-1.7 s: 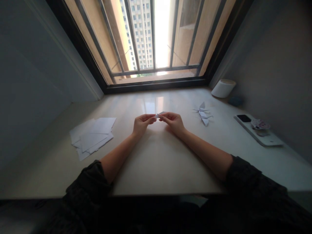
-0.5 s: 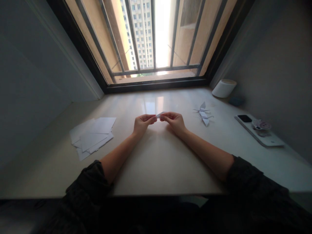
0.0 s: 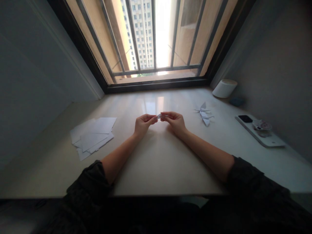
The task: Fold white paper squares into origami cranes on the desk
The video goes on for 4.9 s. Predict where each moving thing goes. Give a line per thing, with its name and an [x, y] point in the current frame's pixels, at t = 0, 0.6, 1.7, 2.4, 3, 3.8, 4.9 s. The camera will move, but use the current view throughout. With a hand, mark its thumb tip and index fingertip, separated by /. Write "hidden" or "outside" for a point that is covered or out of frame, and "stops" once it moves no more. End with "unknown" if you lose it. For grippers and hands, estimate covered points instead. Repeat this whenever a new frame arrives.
partly folded white paper crane: [159, 116] [158, 117] [160, 116] [163, 114] [163, 115] [166, 115] [166, 114]
left hand: [157, 118]/[156, 117] [160, 121]/[157, 116] [158, 118]/[156, 114] [159, 119]/[159, 117] [160, 119]/[160, 121] [161, 120]/[161, 122] [160, 119]/[161, 124]
right hand: [162, 116]/[162, 113] [162, 116]/[162, 114] [164, 114]/[166, 112] [163, 116]/[167, 109] [162, 117]/[166, 108] [162, 116]/[167, 106] [165, 113]/[169, 104]

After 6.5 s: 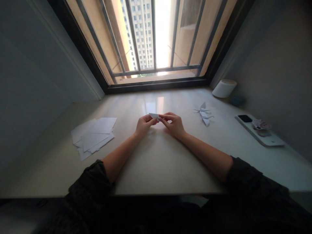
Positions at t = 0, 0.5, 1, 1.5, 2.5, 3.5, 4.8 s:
partly folded white paper crane: [155, 116] [154, 116] [155, 116] [156, 116] [156, 115] [162, 113] [160, 115]
right hand: [160, 119]/[158, 115] [162, 120]/[156, 117] [162, 119]/[160, 118] [160, 120]/[159, 118] [160, 119]/[159, 118] [163, 115]/[164, 117] [160, 118]/[161, 119]

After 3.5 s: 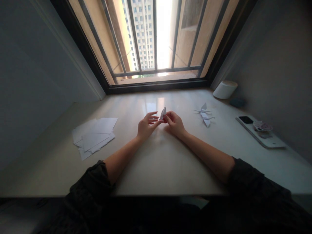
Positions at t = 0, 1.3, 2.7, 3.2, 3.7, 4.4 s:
partly folded white paper crane: [163, 114] [161, 116] [158, 120] [155, 117] stops
left hand: [162, 122]/[158, 113] [159, 120]/[158, 112] [160, 119]/[161, 120] [158, 116]/[157, 120] [158, 117]/[154, 124] [159, 118]/[158, 121]
right hand: [164, 116]/[165, 118] [161, 119]/[162, 120] [161, 120]/[159, 120] [160, 119]/[159, 120] [157, 124]/[159, 125] [158, 123]/[159, 127]

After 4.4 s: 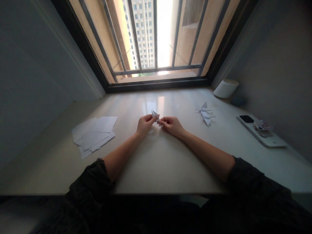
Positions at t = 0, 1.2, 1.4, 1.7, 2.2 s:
left hand: [159, 117]/[158, 120] [152, 112]/[154, 113] [153, 112]/[154, 114] [154, 113]/[156, 116] [158, 116]/[159, 120]
right hand: [158, 122]/[159, 125] [158, 122]/[158, 123] [158, 124]/[158, 119] [159, 127]/[156, 119] [157, 124]/[158, 121]

